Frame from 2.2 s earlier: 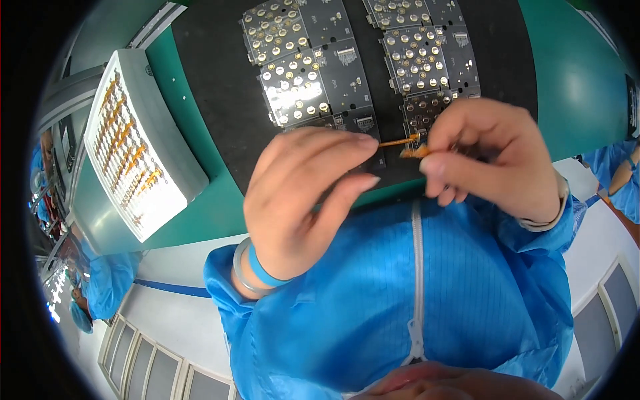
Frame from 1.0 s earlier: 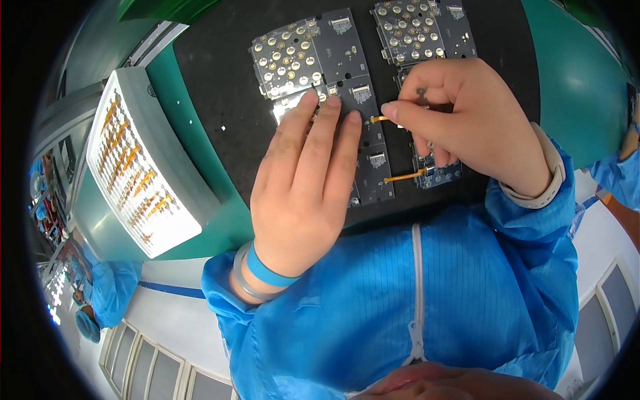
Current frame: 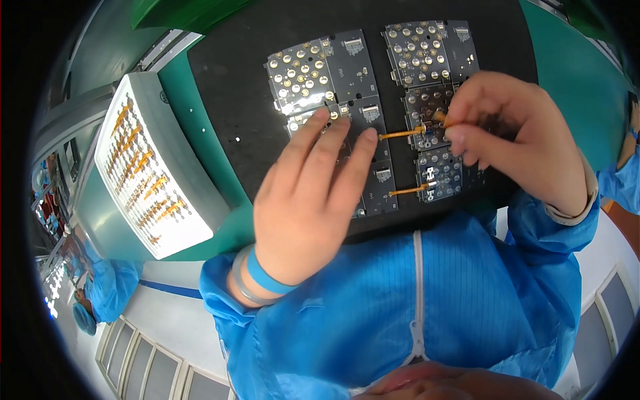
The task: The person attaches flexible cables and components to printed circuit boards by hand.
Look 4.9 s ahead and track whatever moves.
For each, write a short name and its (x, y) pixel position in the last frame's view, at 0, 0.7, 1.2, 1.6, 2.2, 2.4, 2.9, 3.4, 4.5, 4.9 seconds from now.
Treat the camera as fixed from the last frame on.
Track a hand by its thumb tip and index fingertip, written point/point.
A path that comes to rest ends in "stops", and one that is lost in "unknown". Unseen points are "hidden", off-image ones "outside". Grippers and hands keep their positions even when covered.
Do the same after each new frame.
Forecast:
orange flex cable: (441, 118) (364, 117) (368, 79) (369, 79) (389, 66) stops
orange flex cable: hidden hidden hidden hidden (412, 145) (451, 152) (498, 53) (488, 58) stops
left hand: (343, 171)/(363, 134) (321, 159)/(328, 119) (327, 124)/(336, 82) (316, 131)/(352, 79) (368, 157)/(381, 134) (399, 165)/(422, 151) (372, 77)/(408, 34) (418, 93)/(443, 54) (305, 142)/(296, 100) (164, 240)/(155, 234)
right hand: (455, 128)/(457, 120) (386, 129)/(389, 125) (373, 72)/(393, 86) (370, 73)/(392, 85) (424, 140)/(406, 150) (432, 157)/(414, 150) (483, 57)/(486, 48) (474, 64)/(481, 62) (510, 31)/(499, 14) (536, 32)/(526, 19)

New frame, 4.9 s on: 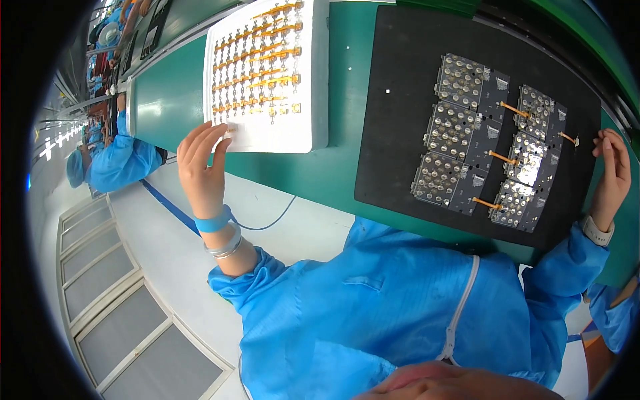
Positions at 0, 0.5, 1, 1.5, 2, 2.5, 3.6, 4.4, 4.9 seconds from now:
orange flex cable: hidden (226, 121) (562, 214) (541, 178) (531, 175) (534, 175) (543, 172) stops
left hand: (223, 141)/(222, 130) (213, 129)/(212, 119) (536, 198)/(556, 195) (509, 170)/(532, 169) (497, 190)/(519, 175) (495, 185)/(523, 170) (488, 239)/(509, 230) (484, 222)/(513, 208) (349, 111)/(350, 82)
right hand: (603, 142)/(600, 129) (608, 162)/(607, 148) (552, 217)/(542, 195) (548, 184)/(539, 183) (538, 173)/(537, 186) (539, 176)/(540, 184) (531, 212)/(530, 221) (527, 213)/(525, 220) (576, 187)/(576, 180)

